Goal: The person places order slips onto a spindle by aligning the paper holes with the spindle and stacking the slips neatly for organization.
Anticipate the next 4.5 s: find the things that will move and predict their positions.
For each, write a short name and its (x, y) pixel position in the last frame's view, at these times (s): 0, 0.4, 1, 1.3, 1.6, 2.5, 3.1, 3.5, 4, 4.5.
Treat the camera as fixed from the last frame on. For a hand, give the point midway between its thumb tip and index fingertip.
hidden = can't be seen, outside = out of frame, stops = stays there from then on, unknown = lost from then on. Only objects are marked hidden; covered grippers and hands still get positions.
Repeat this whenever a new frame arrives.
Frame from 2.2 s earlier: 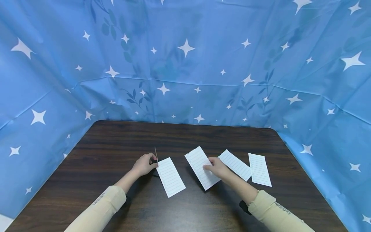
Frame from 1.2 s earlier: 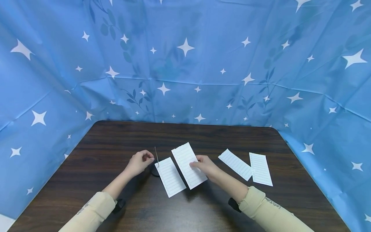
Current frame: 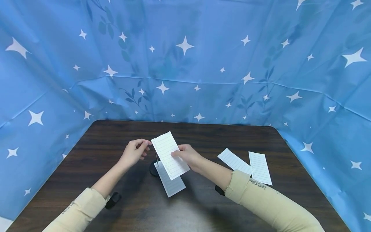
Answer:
white lined order slip: (170, 155) (169, 156) (168, 155) (167, 157) (168, 156) (168, 156) (169, 158) (169, 160) (170, 164) (169, 168)
left hand: (152, 144) (154, 142) (156, 147) (156, 147) (155, 146) (155, 145) (155, 147) (156, 150) (157, 155) (157, 157)
right hand: (174, 154) (172, 155) (170, 154) (171, 155) (171, 155) (171, 157) (172, 158) (172, 160) (174, 164) (177, 167)

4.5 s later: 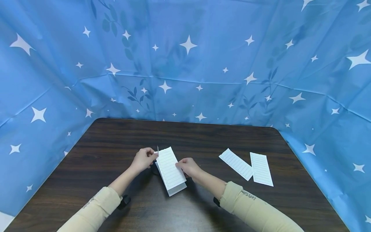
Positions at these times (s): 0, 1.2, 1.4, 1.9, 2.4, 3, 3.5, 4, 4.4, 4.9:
white lined order slip: (170, 168) (171, 173) stops
left hand: (159, 156) (158, 162) (158, 163) (158, 164) (158, 164) (159, 164) (159, 163) stops
right hand: (179, 167) (180, 171) (181, 173) (183, 174) (183, 175) (183, 174) (183, 174) (183, 173) (190, 166) (199, 166)

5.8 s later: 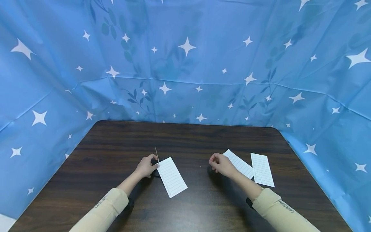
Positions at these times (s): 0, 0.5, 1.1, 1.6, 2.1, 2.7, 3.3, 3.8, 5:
white lined order slip: (238, 164) (238, 164) (238, 164) (238, 164) (234, 165) (236, 166) (233, 167) (232, 165) (224, 167)
white lined order slip: (262, 169) (262, 169) (262, 169) (262, 169) (262, 169) (262, 169) (262, 165) (272, 162) (272, 162)
right hand: (213, 163) (219, 164) (228, 163) (233, 162) (235, 161) (238, 163) (237, 161) (236, 159) (228, 157)

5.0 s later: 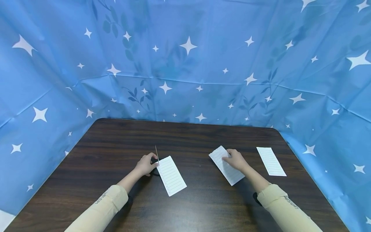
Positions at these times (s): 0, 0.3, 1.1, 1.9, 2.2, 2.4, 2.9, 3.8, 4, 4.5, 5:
white lined order slip: (227, 166) (223, 166) (210, 166) (197, 163) (190, 163) (187, 162) (179, 160) (169, 158) stops
left hand: (159, 162) (159, 162) (160, 163) (158, 159) (156, 159) (156, 160) (155, 155) (154, 143) (155, 143) (157, 146) (157, 146)
right hand: (227, 157) (222, 158) (209, 157) (196, 154) (190, 153) (186, 152) (179, 150) (170, 147) stops

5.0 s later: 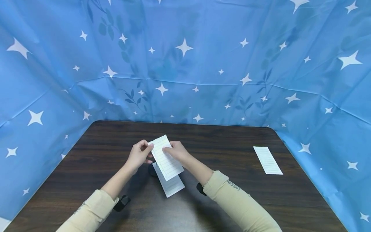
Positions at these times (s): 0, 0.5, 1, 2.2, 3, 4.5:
white lined order slip: (166, 157) (166, 158) (168, 161) (168, 169) (169, 174) (169, 176)
left hand: (154, 147) (155, 148) (156, 151) (155, 159) (156, 163) (155, 166)
right hand: (166, 150) (166, 150) (170, 156) (177, 167) (178, 172) (180, 173)

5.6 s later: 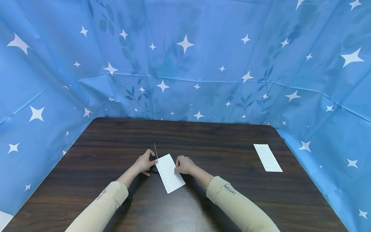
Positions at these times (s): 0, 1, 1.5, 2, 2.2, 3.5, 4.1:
right hand: (179, 170) (182, 169) (194, 165) (216, 158) (225, 156) (266, 149) (273, 153)

